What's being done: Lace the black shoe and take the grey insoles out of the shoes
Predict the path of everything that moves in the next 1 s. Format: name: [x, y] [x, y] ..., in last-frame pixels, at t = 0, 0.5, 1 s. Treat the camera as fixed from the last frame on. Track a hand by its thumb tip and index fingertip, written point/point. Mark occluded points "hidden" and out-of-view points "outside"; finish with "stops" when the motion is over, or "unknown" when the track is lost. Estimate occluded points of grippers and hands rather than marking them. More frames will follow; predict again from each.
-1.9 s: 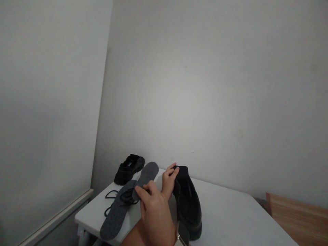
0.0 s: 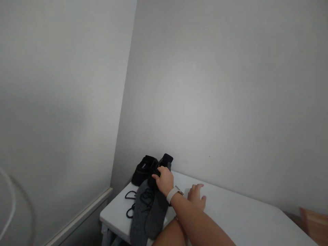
black shoe: [161, 172] [163, 174] [166, 177]
right hand: [155, 175]/[157, 171] [155, 181]/[157, 178] [199, 181]/[196, 174]

